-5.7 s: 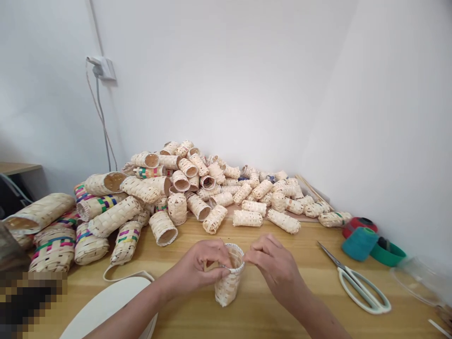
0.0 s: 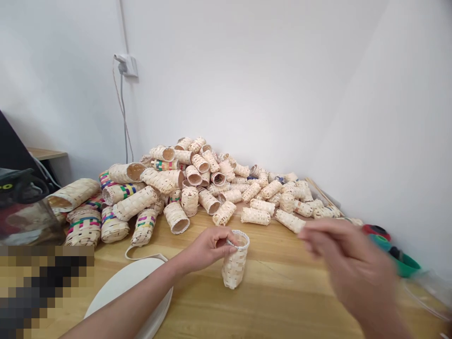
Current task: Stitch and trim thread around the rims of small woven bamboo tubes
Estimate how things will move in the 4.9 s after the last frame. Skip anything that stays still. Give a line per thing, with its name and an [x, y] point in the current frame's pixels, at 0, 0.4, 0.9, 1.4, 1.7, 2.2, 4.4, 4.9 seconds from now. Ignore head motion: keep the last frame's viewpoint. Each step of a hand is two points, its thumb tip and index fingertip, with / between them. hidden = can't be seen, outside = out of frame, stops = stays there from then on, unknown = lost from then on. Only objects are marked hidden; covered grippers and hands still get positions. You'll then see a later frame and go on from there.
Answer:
plain woven bamboo tube: [235, 261] [235, 262] [235, 264] [236, 266] [236, 269] [234, 263] [231, 247] [231, 247]
needle with thin thread: hidden [247, 245] [246, 248] [245, 252] [243, 255] [242, 245] hidden hidden
left hand: [241, 248]/[239, 251] [242, 252]/[245, 256] [243, 254]/[246, 261] [243, 258]/[246, 263] [244, 260]/[247, 265] [242, 249]/[244, 255] [230, 235]/[230, 236] [231, 234]/[228, 237]

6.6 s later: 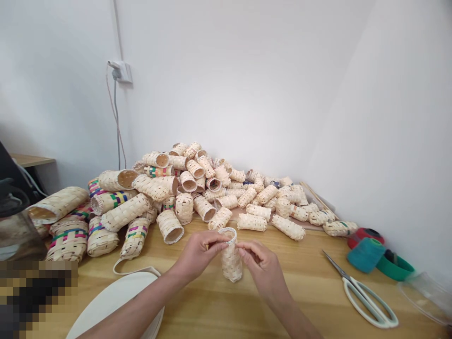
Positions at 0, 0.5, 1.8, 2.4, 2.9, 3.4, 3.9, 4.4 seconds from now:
plain woven bamboo tube: [231, 256] [232, 253] [236, 269] [234, 282] [201, 288] [208, 310] [220, 263] [227, 266]
white-handled scissors: [359, 291] [359, 291] [359, 291] [359, 291] [359, 291] [359, 291] [359, 291] [323, 282]
needle with thin thread: [236, 246] [236, 248] [277, 236] hidden hidden hidden hidden hidden
left hand: [229, 244]/[234, 243] [229, 247]/[235, 245] [240, 260]/[240, 270] [227, 251]/[227, 258] [211, 241]/[202, 261] [230, 272]/[223, 280] [220, 228]/[215, 238] [224, 234]/[221, 247]
right hand: [241, 250]/[234, 249] [237, 249]/[234, 255] [288, 223]/[284, 230] [321, 235]/[320, 234] [319, 235]/[318, 237] [325, 167]/[322, 168] [353, 277]/[355, 283] [318, 281]/[307, 257]

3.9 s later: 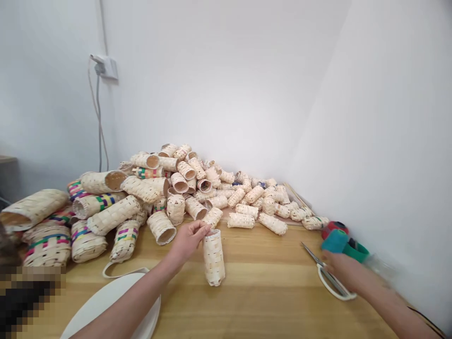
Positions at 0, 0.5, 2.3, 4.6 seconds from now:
plain woven bamboo tube: [213, 258] [219, 260] [222, 271] [224, 236]
white-handled scissors: [326, 273] [299, 263] [253, 270] [303, 258]
left hand: [212, 226]/[208, 236] [216, 231]/[213, 243] [222, 243]/[218, 257] [212, 231]/[210, 234]
right hand: [324, 261]/[325, 266] [297, 266]/[288, 247] [269, 271]/[249, 258] [253, 229]/[253, 237]

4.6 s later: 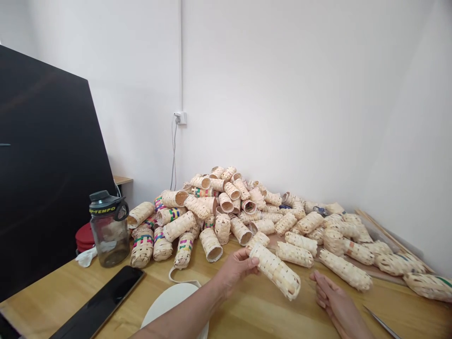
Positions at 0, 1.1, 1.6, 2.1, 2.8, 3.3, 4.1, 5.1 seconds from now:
plain woven bamboo tube: [274, 269] [274, 264] [278, 267] [255, 217] [220, 185] stops
left hand: [259, 260]/[257, 262] [265, 261]/[262, 264] [258, 253]/[258, 261] [240, 210]/[241, 215] [221, 174]/[224, 166] [254, 207]/[252, 198] [297, 275]/[292, 284] [266, 263]/[260, 269]
right hand: [312, 271]/[313, 282] [297, 277]/[297, 295] [293, 282]/[284, 275] [291, 282]/[279, 278] [288, 281]/[276, 285] [282, 293]/[274, 272] [276, 297]/[277, 265] [340, 310]/[330, 296]

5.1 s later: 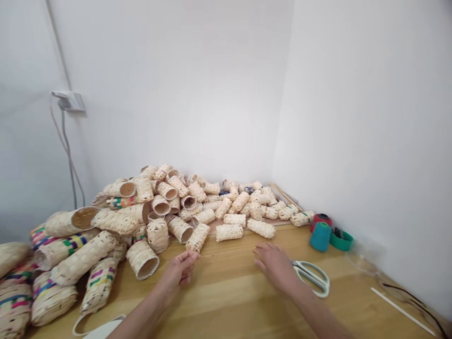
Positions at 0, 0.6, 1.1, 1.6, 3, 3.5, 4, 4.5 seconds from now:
plain woven bamboo tube: [230, 233] [230, 233] [230, 233] [234, 245] stops
needle with thin thread: [197, 255] [206, 266] [211, 309] [209, 283] [212, 282] [214, 277] [218, 279] [218, 267]
left hand: [201, 254]/[199, 260] [204, 263]/[203, 272] [211, 306]/[210, 316] outside [212, 289]/[208, 298] [214, 285]/[210, 296] [216, 281]/[216, 293] [218, 275]/[216, 282]

